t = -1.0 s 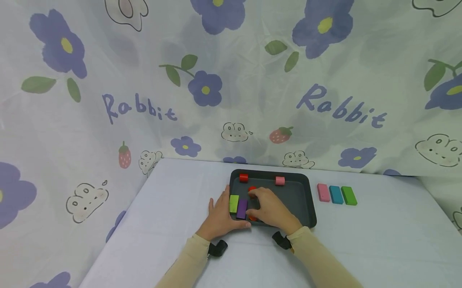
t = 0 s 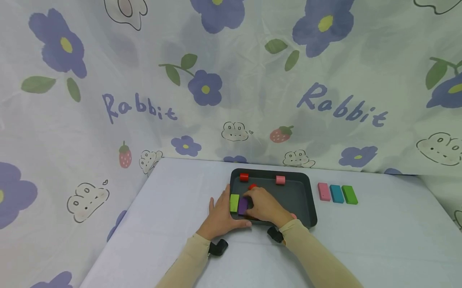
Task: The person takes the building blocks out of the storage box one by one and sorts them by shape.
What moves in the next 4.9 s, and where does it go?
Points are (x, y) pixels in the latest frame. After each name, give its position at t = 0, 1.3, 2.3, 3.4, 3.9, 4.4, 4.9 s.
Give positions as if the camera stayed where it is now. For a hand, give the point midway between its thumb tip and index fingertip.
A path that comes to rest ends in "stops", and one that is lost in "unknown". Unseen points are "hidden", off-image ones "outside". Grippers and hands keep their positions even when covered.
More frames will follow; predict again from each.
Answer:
purple rectangular block: (243, 206) (245, 205) (252, 201) (275, 199) (287, 198) (300, 196) (314, 196)
right hand: (236, 206) (237, 207) (245, 203) (267, 201) (281, 199) (293, 197) (307, 198)

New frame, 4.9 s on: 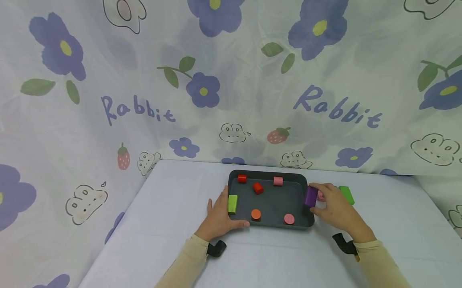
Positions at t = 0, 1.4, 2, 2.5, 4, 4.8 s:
purple rectangular block: (311, 197) (344, 196) (351, 194) (357, 194) stops
right hand: (304, 198) (339, 199) (346, 197) (353, 198) stops

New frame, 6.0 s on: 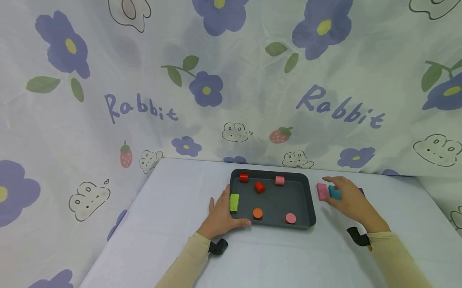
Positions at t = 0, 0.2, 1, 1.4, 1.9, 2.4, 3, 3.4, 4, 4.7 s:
right hand: (319, 189) (313, 190) (285, 190) (270, 191) (253, 195) (240, 196) (232, 200) (230, 202) stops

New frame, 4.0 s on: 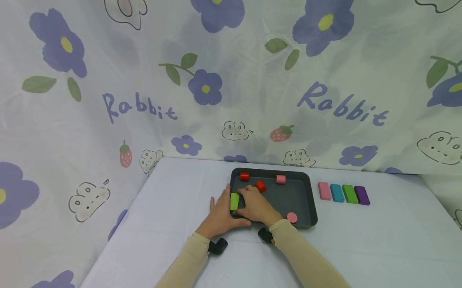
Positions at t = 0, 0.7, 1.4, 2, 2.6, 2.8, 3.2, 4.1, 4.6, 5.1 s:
lime green rectangular block: (235, 202) (236, 201) (244, 199) (257, 196) (270, 195) (276, 195) (287, 194) (313, 194) (328, 195) (342, 196)
right hand: (227, 204) (229, 203) (237, 201) (250, 198) (263, 198) (270, 198) (281, 197) (307, 196) (322, 197) (336, 199)

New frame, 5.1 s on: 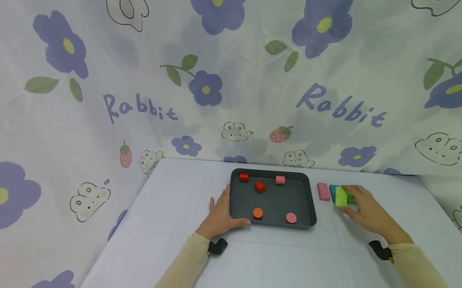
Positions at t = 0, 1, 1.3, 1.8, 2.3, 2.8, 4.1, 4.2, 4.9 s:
lime green rectangular block: (341, 197) (362, 195) (367, 195) (374, 196) stops
right hand: (335, 200) (358, 198) (363, 198) (369, 198) (371, 198) (371, 198) (355, 195) (352, 194) (331, 195)

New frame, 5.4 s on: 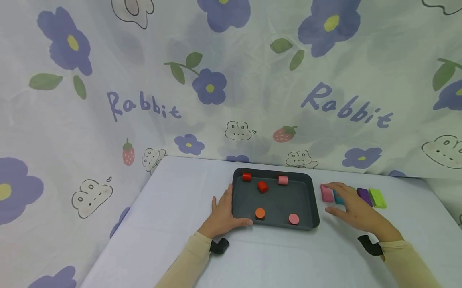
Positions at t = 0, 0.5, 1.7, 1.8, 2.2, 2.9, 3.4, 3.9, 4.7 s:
pink round block: (294, 218) (294, 218) (294, 218) (294, 218) (293, 217) (295, 214) (302, 212) (311, 210) (325, 205)
right hand: (318, 198) (305, 202) (286, 218) (285, 219) (285, 220) (287, 218) (294, 215) (302, 214) (316, 208)

